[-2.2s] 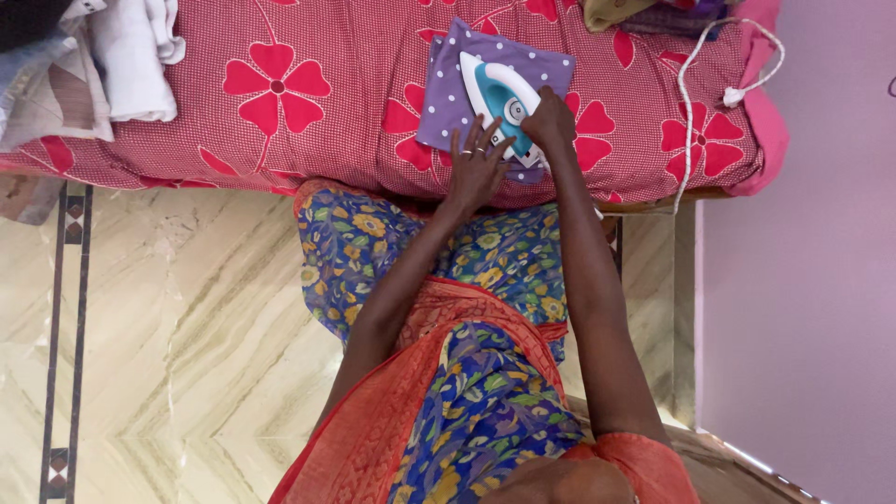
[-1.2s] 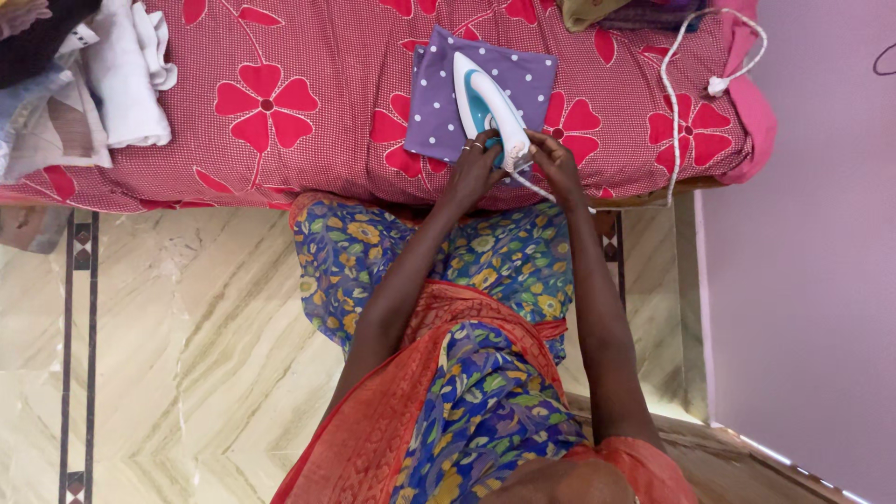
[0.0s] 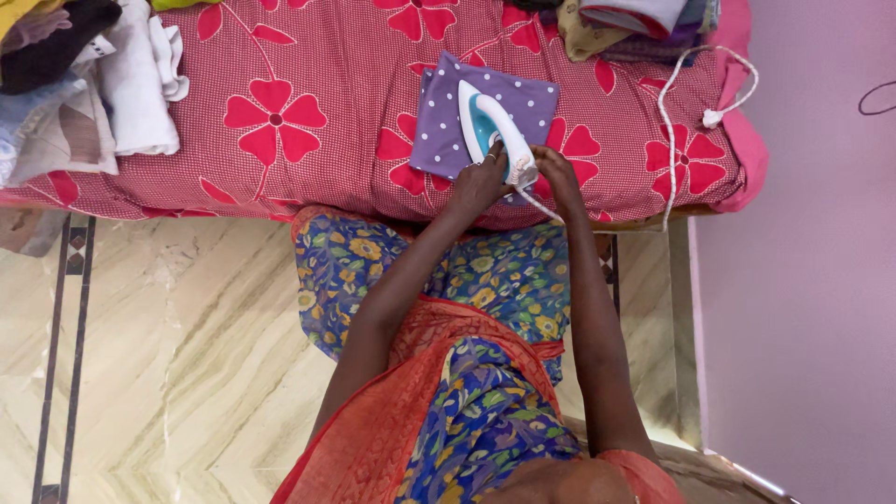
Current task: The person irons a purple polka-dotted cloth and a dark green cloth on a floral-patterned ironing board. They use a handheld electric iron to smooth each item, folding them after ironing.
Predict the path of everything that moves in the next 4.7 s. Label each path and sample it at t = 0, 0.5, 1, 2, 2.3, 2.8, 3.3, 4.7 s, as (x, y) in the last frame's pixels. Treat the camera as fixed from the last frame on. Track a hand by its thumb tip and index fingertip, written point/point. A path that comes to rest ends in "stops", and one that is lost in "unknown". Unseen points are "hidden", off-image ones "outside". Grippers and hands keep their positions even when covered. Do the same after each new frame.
white and teal electric iron: (494, 133) (494, 135) (476, 148) (499, 120) (537, 136) (629, 130) (619, 159) (606, 156)
purple polka-dotted cloth: (483, 123) (483, 123) (483, 123) (483, 123) (483, 123) (482, 133) (489, 131) outside
left hand: (514, 189)/(503, 148) (432, 165)/(412, 136) (430, 168)/(405, 139) (428, 164)/(405, 138) (429, 166)/(407, 138) (436, 159)/(403, 129) (452, 122)/(449, 121) outside
right hand: (535, 157)/(527, 143) (504, 129)/(516, 113) (485, 150)/(494, 127) (510, 115)/(522, 91) (550, 132)/(564, 111) (642, 136)/(660, 125) (637, 161)/(654, 152) (624, 153)/(643, 144)

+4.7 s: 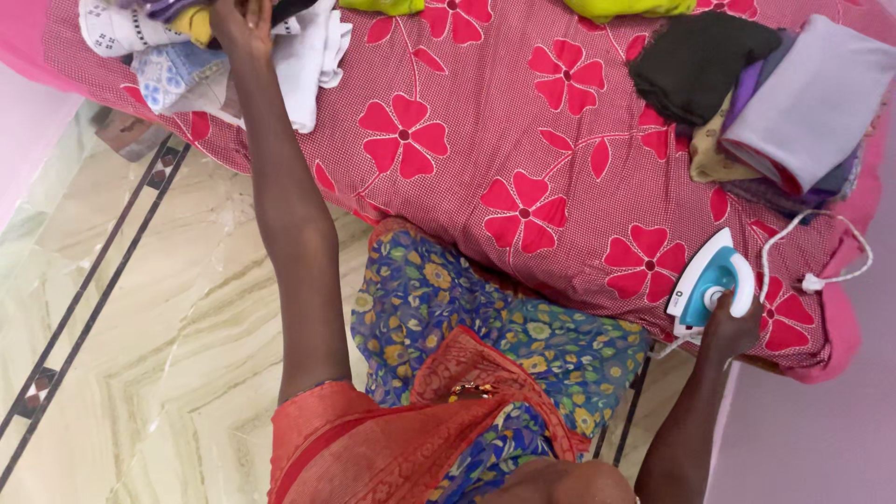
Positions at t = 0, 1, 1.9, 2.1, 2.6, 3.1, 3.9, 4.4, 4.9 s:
white and teal electric iron: (711, 284) (721, 288) (732, 284) stops
purple polka-dotted cloth: (165, 6) outside stops
dark green cloth: (696, 63) (696, 63) (719, 42) (693, 80) (674, 183) (615, 231) (653, 216) (591, 218) (587, 216)
left hand: outside (537, 198)/(534, 174) (535, 194)/(535, 174) (535, 192)/(535, 173) (519, 177)/(519, 157) (538, 236)/(533, 203) (588, 157)/(591, 148) (574, 230)/(559, 186) (513, 166)/(520, 157)
right hand: (728, 286)/(749, 285) (724, 288)/(759, 291) (691, 86)/(698, 76) (721, 80)/(728, 68) (727, 206)/(744, 181) (573, 249)/(616, 225) (697, 231)/(691, 221) (658, 253)/(652, 248) (655, 255)/(655, 247)

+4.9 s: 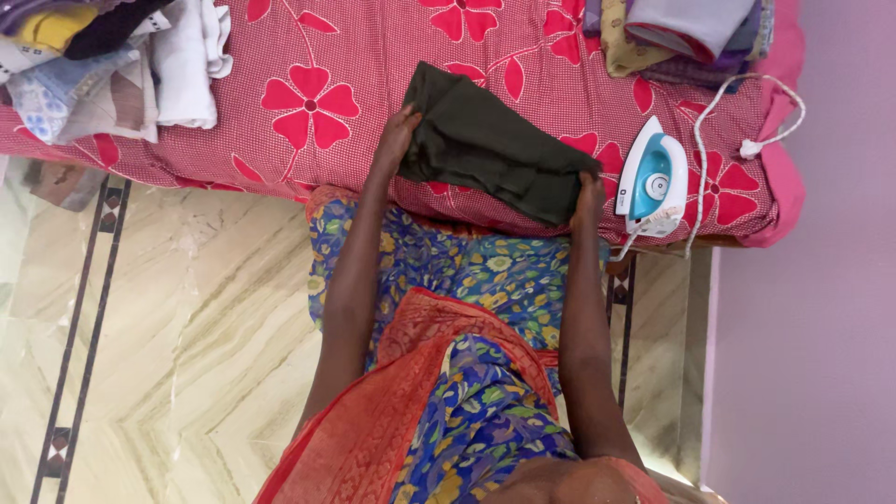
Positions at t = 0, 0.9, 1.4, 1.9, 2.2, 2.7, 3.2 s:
dark green cloth: (493, 144) (469, 127) (451, 126) (511, 147) (508, 149) (509, 156) (508, 166)
left hand: (418, 114)/(425, 103) (385, 77)/(394, 76) (347, 73)/(354, 67) (501, 166)/(499, 133) (497, 176)/(497, 144) (461, 103)/(462, 92) (494, 96)/(489, 80)
right hand: (583, 166)/(585, 159) (569, 157)/(568, 148) (559, 184)/(562, 172) (528, 168)/(524, 154) (526, 176)/(526, 159) (523, 216)/(493, 181) (534, 230)/(532, 161)

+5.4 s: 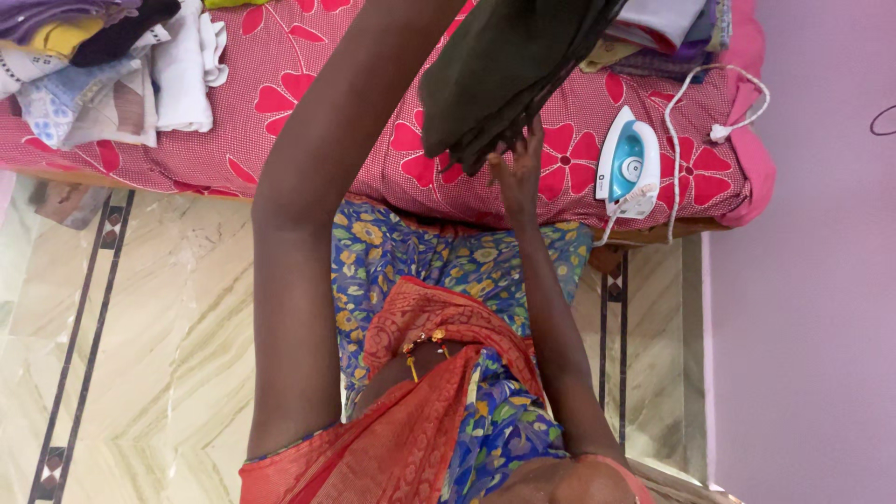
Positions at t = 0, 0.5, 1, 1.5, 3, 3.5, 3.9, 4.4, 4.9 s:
white and teal electric iron: (629, 162) (629, 162) (629, 162) (629, 162) (372, 97) (535, 95) (586, 114) (507, 118) (571, 114)
dark green cloth: (511, 67) (504, 63) (456, 12) (457, 103) (434, 99) stops
right hand: (488, 153)/(533, 110) (593, 131)/(593, 104) (640, 74)/(632, 44) (550, 178)/(550, 153) (382, 98)/(382, 58) (541, 95)/(558, 64) (587, 114)/(611, 84) (515, 123)/(529, 92) (591, 115)/(612, 97)

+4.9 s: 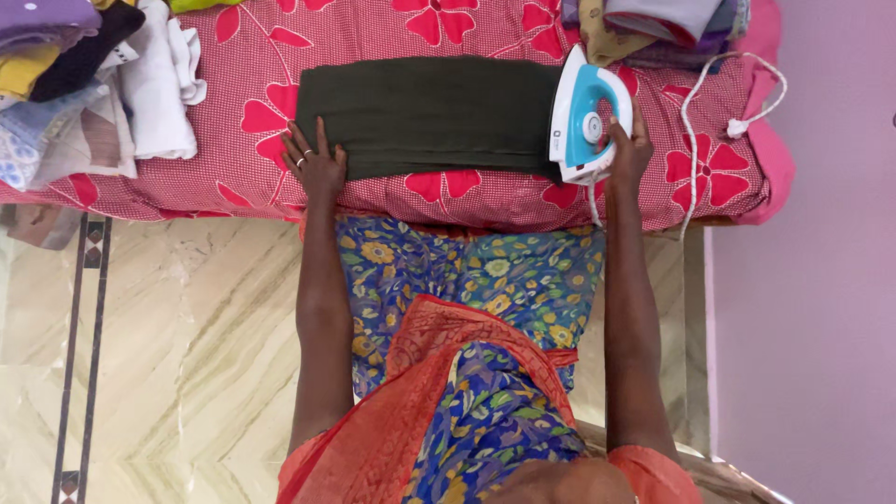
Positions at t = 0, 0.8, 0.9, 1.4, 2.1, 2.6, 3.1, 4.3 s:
white and teal electric iron: (588, 119) (634, 159) stops
dark green cloth: (441, 118) (444, 121) (445, 122) (478, 114) (485, 113) (491, 113) (488, 116) (474, 117)
left hand: (340, 146)/(317, 117) (323, 132)/(291, 126) (326, 136)/(299, 128) (413, 86)/(394, 61) (472, 119)/(450, 91) (494, 122)/(473, 88) (416, 119)/(386, 99) (488, 111)/(473, 62)
right hand: (612, 121)/(633, 98) (645, 164)/(675, 140) stops

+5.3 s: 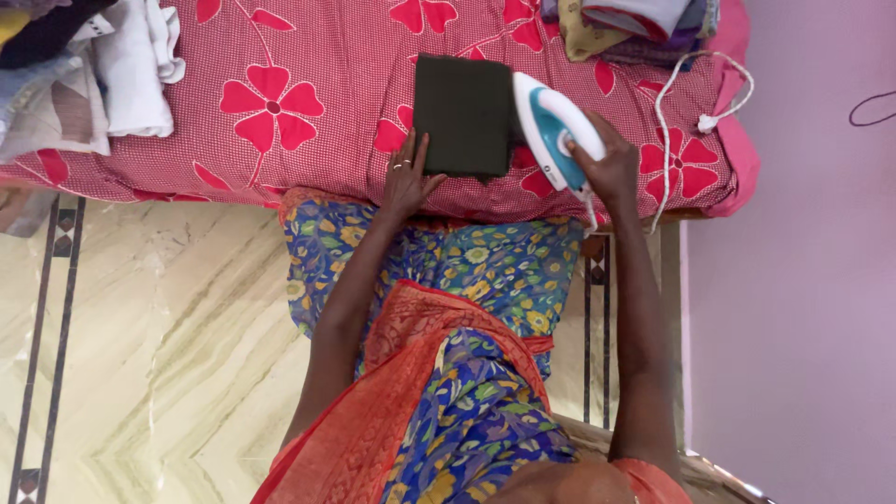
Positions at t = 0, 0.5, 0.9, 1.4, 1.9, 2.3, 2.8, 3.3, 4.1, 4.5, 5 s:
white and teal electric iron: (556, 133) (460, 128) (472, 110) (531, 122) (465, 130) (492, 147) (462, 135) (487, 95) (468, 130) (508, 119) (455, 138)
left hand: (445, 178)/(425, 135) (446, 188)/(425, 152) (447, 190)/(426, 151) (447, 191)/(438, 155) (450, 194)/(422, 149) (446, 197)/(429, 154) (447, 196)/(430, 153) (444, 196)/(428, 152) (436, 200)/(429, 152) stops
right hand: (569, 144)/(587, 110) (472, 131)/(473, 93) (486, 108)/(492, 71) (539, 120)/(556, 89) (478, 141)/(485, 105) (510, 150)/(515, 116) (483, 144)/(484, 106) (496, 96)/(506, 61) (482, 139)/(490, 102) (518, 121)/(532, 89) (471, 138)/(474, 102)

